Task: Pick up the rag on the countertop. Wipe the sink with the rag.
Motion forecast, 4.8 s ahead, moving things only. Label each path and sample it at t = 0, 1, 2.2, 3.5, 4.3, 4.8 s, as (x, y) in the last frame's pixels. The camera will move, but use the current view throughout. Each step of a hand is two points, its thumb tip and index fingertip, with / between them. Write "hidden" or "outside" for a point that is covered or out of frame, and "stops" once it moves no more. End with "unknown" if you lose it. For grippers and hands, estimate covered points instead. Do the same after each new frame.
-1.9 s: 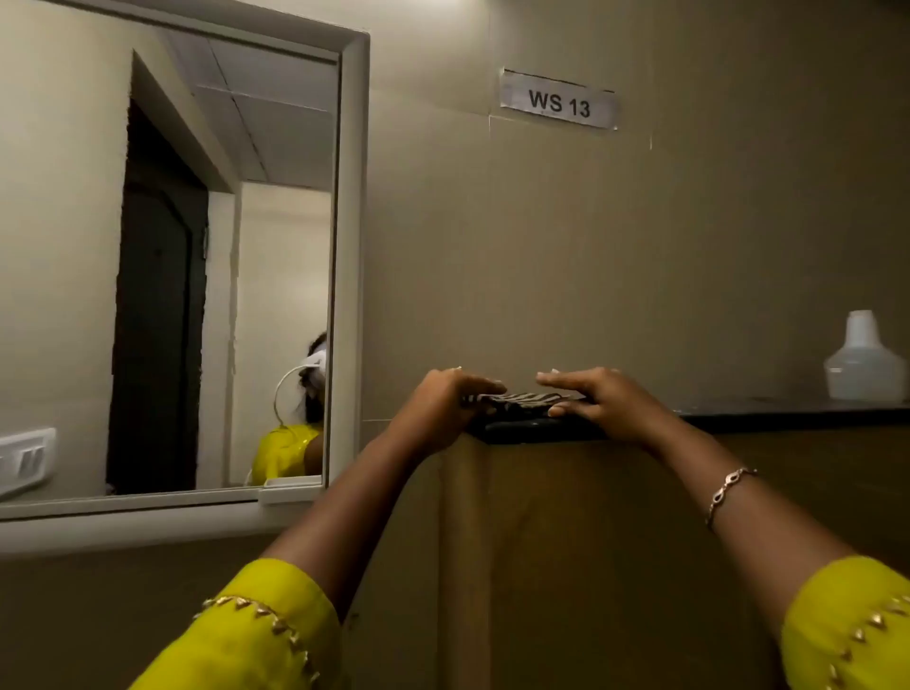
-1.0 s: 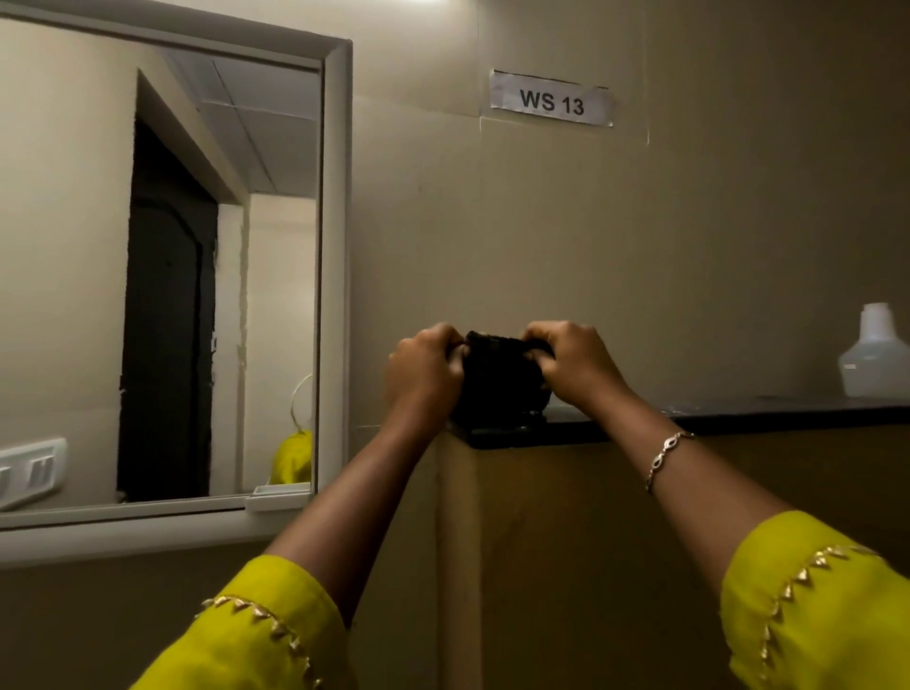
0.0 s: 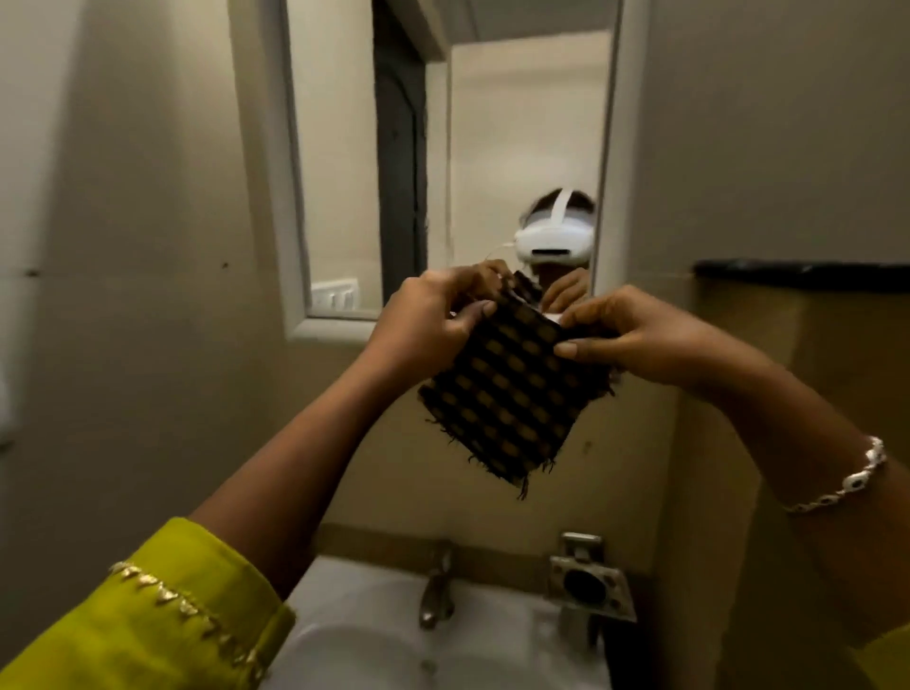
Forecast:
dark checkered rag: (512, 391) outside (398, 602) (336, 574) (287, 612) (397, 609)
left hand: (494, 296)/(501, 300) (272, 654)/(250, 618) outside/(242, 667) outside/(241, 663) outside/(233, 658) outside/(232, 658)
right hand: (546, 350)/(539, 356) (398, 687)/outside (364, 635)/(388, 592) (308, 599)/(318, 567) (247, 658)/(248, 623) (401, 648)/(385, 600)

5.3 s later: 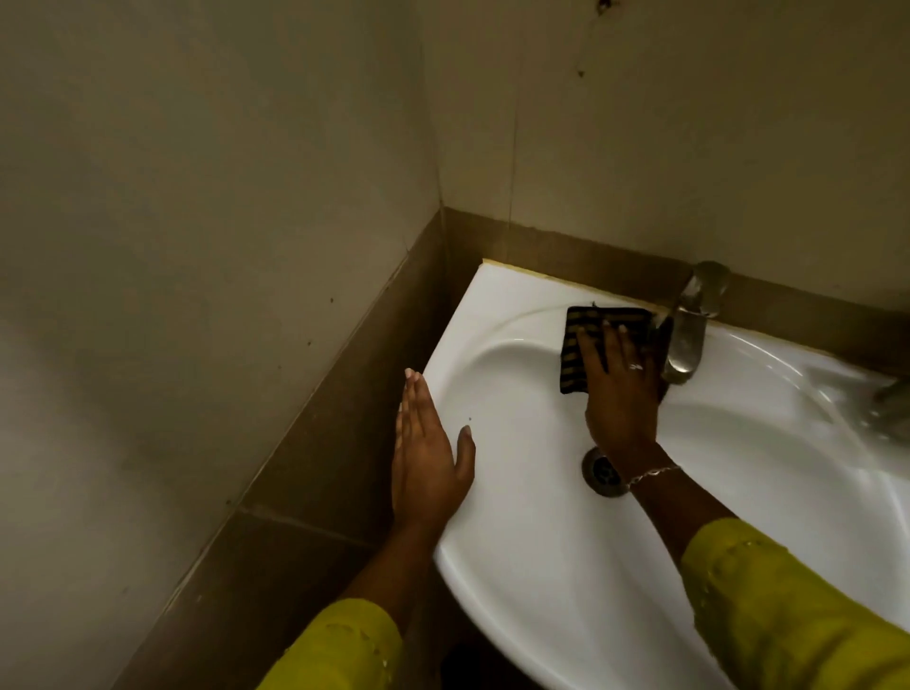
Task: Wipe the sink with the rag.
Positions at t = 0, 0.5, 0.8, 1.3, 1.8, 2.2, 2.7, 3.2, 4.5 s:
dark checkered rag: (607, 346) (467, 345) (435, 377) (449, 387) (441, 449) (491, 545) (616, 635) (787, 650) (889, 498)
left hand: (463, 423)/(416, 371) (471, 408)/(401, 367) (449, 414)/(394, 371) (405, 433)/(389, 396) (445, 456)/(405, 393) (481, 539)/(453, 463) (597, 630)/(569, 568) (777, 661)/(737, 621) (857, 536)/(811, 454)
right hand: (606, 381)/(589, 323) (467, 386)/(424, 341) (437, 347)/(422, 315) (403, 388)/(441, 339) (394, 457)/(413, 402) (431, 575)/(440, 510) outside outside (861, 518)/(879, 453)

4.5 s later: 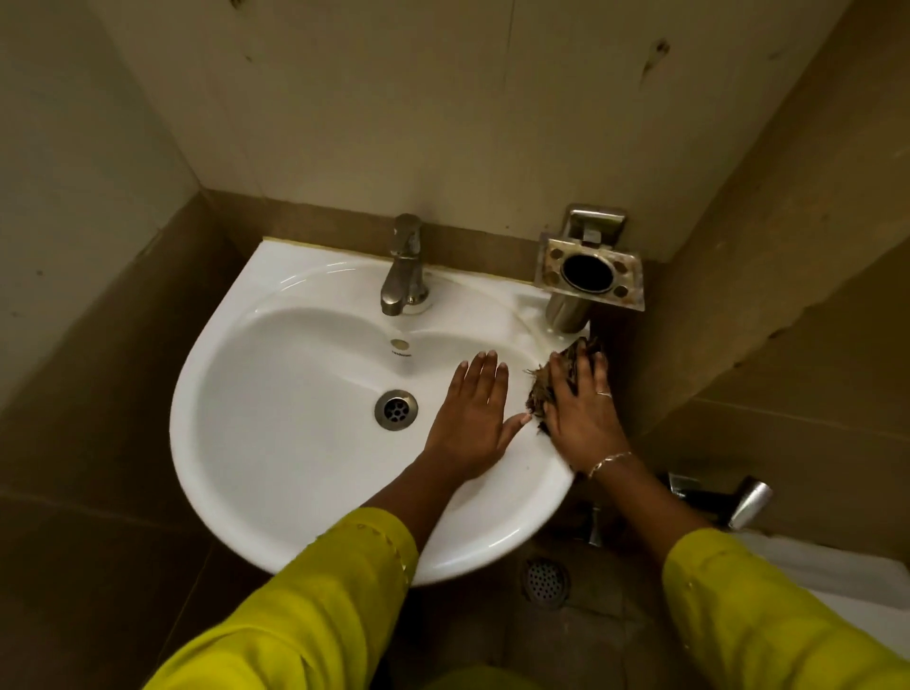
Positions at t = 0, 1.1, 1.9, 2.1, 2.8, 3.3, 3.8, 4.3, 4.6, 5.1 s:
dark checkered rag: (563, 381) (475, 304) (403, 330) (367, 339) (296, 338) (291, 339) (256, 361) (238, 390) (255, 435) (293, 520)
left hand: (525, 408)/(501, 356) (422, 374)/(397, 323) (314, 384)/(279, 340) (292, 386)/(254, 341) (243, 387)/(211, 351) (235, 387)/(205, 348) (208, 378)/(183, 351) (176, 380)/(172, 359) (203, 387)/(201, 368) (297, 438)/(286, 421)
right hand: (547, 400)/(556, 350) (419, 314)/(436, 278) (398, 352)/(378, 327) (364, 360)/(335, 340) (283, 375)/(275, 322) (265, 353)/(301, 322) (239, 351)/(277, 324) (187, 393)/(224, 361) (167, 468)/(211, 402) (248, 563)/(244, 495)

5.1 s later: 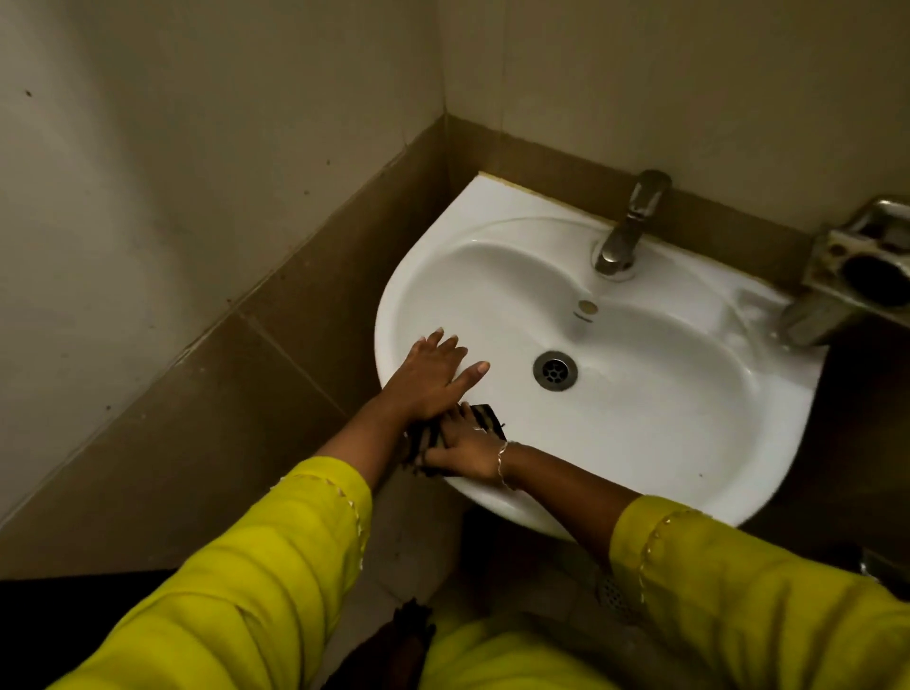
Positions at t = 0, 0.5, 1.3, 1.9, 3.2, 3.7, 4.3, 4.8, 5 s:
dark checkered rag: (455, 435) (570, 499) (710, 382) (608, 318) (494, 446) (442, 325) (476, 296) (468, 370) (480, 412)
left hand: (479, 365)/(464, 347) (499, 406)/(480, 383) (513, 401)/(493, 368) (510, 397)/(493, 369) (470, 335)/(453, 304) (458, 323)/(436, 289) (465, 327)/(439, 291) (468, 342)/(445, 299) (472, 346)/(447, 304)
right hand: (416, 456)/(418, 399) (533, 517)/(518, 460) (692, 427)/(659, 389) (618, 333)/(575, 327) (475, 470)/(462, 422) (413, 364)/(408, 328) (435, 313)/(462, 278) (425, 400)/(430, 355) (454, 435)/(456, 389)

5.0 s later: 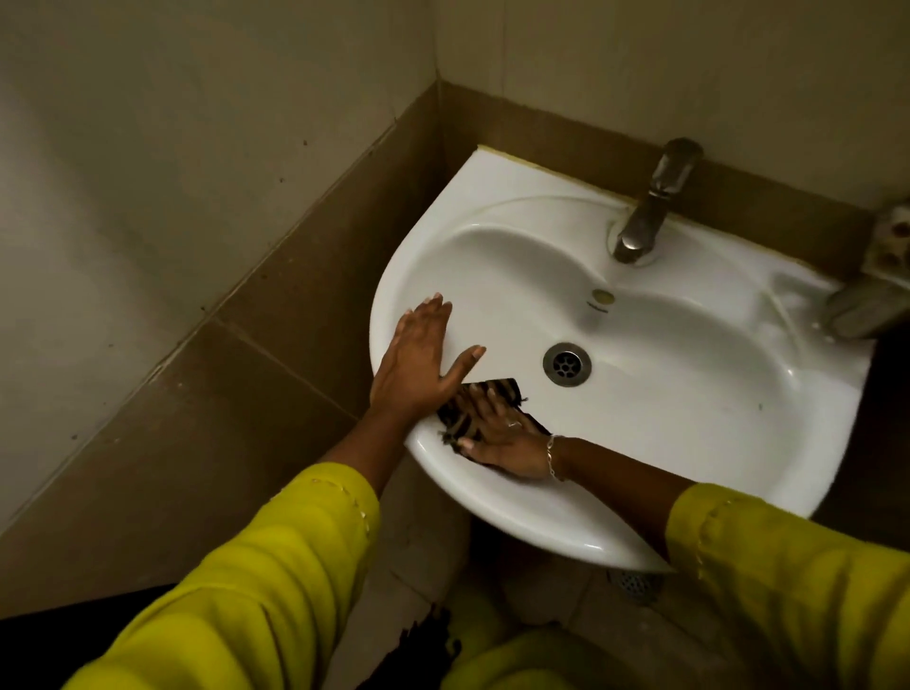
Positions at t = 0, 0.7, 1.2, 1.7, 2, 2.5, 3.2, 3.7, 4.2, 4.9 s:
dark checkered rag: (488, 415) (684, 441) (646, 320) (652, 342) (659, 401) (483, 407) (495, 289) (513, 393) (616, 386) (580, 461)
left hand: (477, 347)/(447, 299) (475, 347)/(447, 311) (488, 343)/(450, 308) (488, 342)/(450, 310) (496, 345)/(451, 308) (481, 347)/(449, 302) stops
right hand: (459, 442)/(460, 390) (677, 475)/(703, 427) (689, 341)/(632, 323) (685, 386)/(646, 353) (638, 445)/(620, 398) (470, 445)/(455, 391) (465, 323)/(477, 275) (492, 425)/(496, 376) (593, 421)/(588, 372) (559, 446)/(555, 446)

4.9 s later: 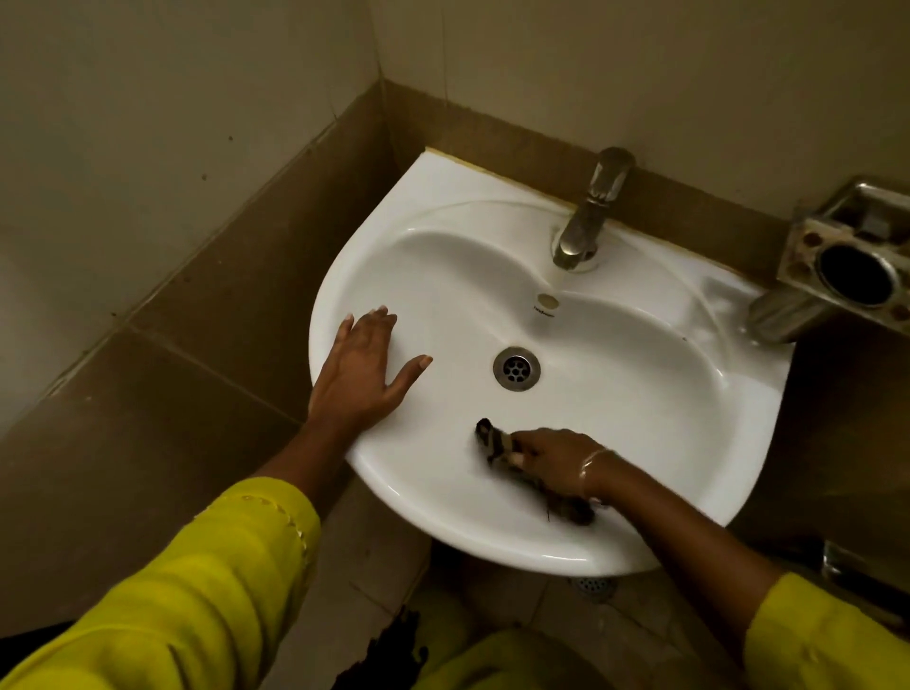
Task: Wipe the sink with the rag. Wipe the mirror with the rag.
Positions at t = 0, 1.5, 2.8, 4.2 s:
dark checkered rag: (526, 467) (584, 361) (452, 383) hidden
left hand: (425, 356)/(391, 315) (420, 354)/(389, 316) (408, 345)/(383, 295) unknown
right hand: (504, 452)/(502, 451) (549, 401)/(540, 355) (467, 366)/(433, 364) unknown

